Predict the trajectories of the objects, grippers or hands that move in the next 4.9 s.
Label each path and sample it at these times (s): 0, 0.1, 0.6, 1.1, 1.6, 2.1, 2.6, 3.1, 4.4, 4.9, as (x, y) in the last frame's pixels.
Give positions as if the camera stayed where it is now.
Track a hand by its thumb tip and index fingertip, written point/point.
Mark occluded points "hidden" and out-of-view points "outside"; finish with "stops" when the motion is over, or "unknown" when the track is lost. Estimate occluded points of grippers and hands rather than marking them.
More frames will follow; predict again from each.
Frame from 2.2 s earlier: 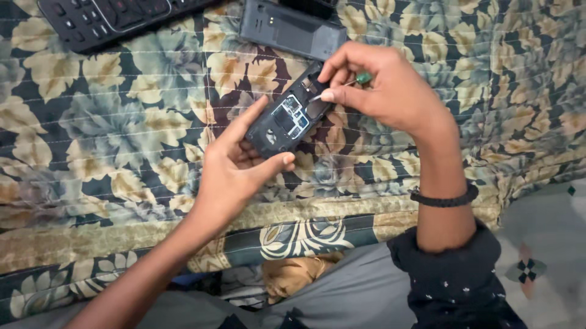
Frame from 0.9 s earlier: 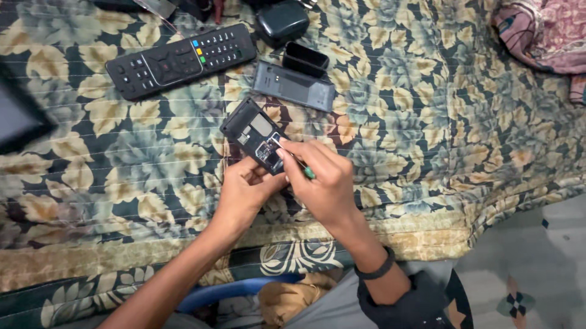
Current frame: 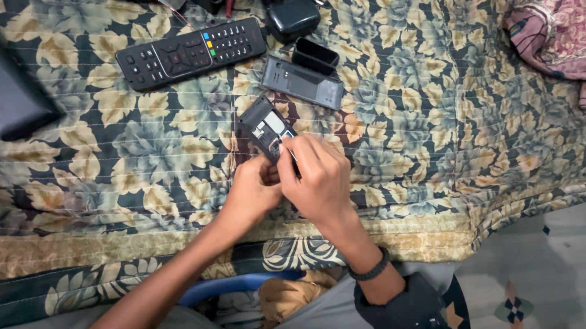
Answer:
black phone with open back: (277, 138) (276, 138) (282, 147) (291, 157) (289, 160) (292, 160) (291, 159) (289, 158) (286, 162) (285, 166)
small green-handled screwdriver: (294, 160) (295, 160) (305, 158) (308, 168) (311, 169) (311, 166) (310, 166) (305, 168) (306, 167) (304, 174)
left hand: (292, 179)/(291, 165) (289, 182)/(285, 171) (293, 177)/(296, 187) (278, 200)/(278, 189) (267, 180)/(274, 124) (272, 180)/(274, 126) (271, 182)/(271, 127) (268, 181)/(268, 127) (270, 184)/(273, 129) (275, 189)/(266, 141)
right hand: (285, 148)/(288, 145) (284, 148)/(288, 144) (295, 150)/(297, 144) (282, 179)/(300, 157) (299, 165)/(304, 160) (299, 161)/(305, 158) (298, 161)/(304, 159) (293, 160)/(298, 159) (294, 162)/(298, 160) (291, 164)/(296, 164)

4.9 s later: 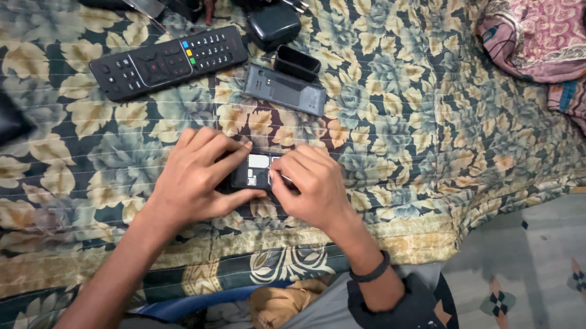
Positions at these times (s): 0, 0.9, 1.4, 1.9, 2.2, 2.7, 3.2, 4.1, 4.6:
left hand: (258, 196)/(248, 148) (260, 196)/(244, 154) (260, 198)/(245, 163) (262, 205)/(250, 168) (263, 203)/(248, 164) (262, 202)/(248, 164) (263, 202)/(247, 163) (262, 202)/(246, 165) (260, 205)/(245, 169)

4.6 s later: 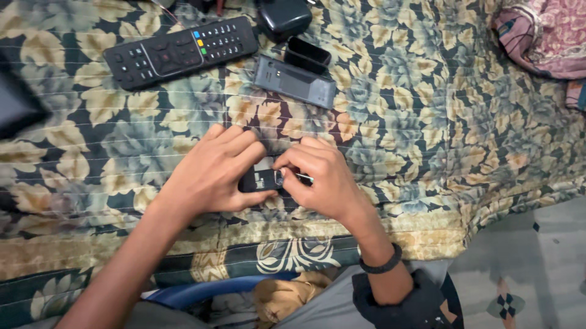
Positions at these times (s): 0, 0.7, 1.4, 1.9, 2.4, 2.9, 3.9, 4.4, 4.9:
black phone with open back: (274, 174) (272, 173) (274, 171) (274, 169) (274, 171) (273, 172) (273, 159) stops
small green-handled screwdriver: (299, 175) (295, 175) (295, 174) (295, 174) (294, 175) (326, 157) (293, 168) (276, 159) (274, 155)
left hand: (270, 196)/(256, 160) (268, 198)/(256, 164) (272, 194)/(264, 148) (273, 193)/(264, 147) (276, 195)/(257, 154) (269, 195)/(255, 153) (260, 182)/(260, 134) (261, 181)/(262, 130) (264, 179)/(254, 132)
right hand: (285, 171)/(283, 168) (282, 173)/(282, 168) (284, 173)/(286, 167) (284, 173)/(289, 169) (280, 172)/(282, 167) (310, 155)/(308, 143) (282, 164)/(284, 160) (281, 166)/(283, 167) (280, 158)/(281, 161)

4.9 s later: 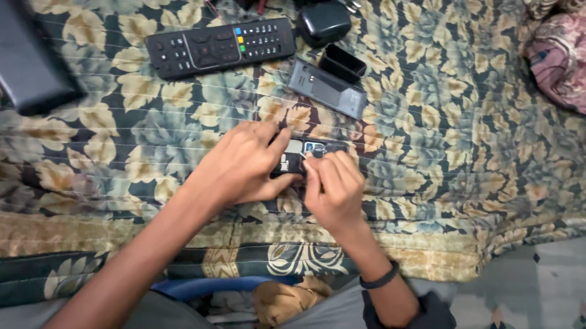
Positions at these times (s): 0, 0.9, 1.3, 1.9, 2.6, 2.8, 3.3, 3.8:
small green-handled screwdriver: (305, 157) (319, 153) (323, 150) (324, 150) (322, 148) (322, 147) (317, 152) hidden
left hand: (290, 180)/(286, 132) (306, 175)/(277, 134) (301, 169)/(283, 132) (297, 176)/(291, 129) (299, 176)/(290, 130) (298, 176)/(291, 128) (298, 176)/(290, 129) (306, 176)/(284, 143)
right hand: (310, 160)/(312, 164) (312, 154)/(311, 152) (310, 147)/(313, 148) (316, 152)/(316, 143) (319, 147)/(319, 144) (318, 147)/(318, 142) (320, 149)/(315, 145) (318, 148)/(301, 136)

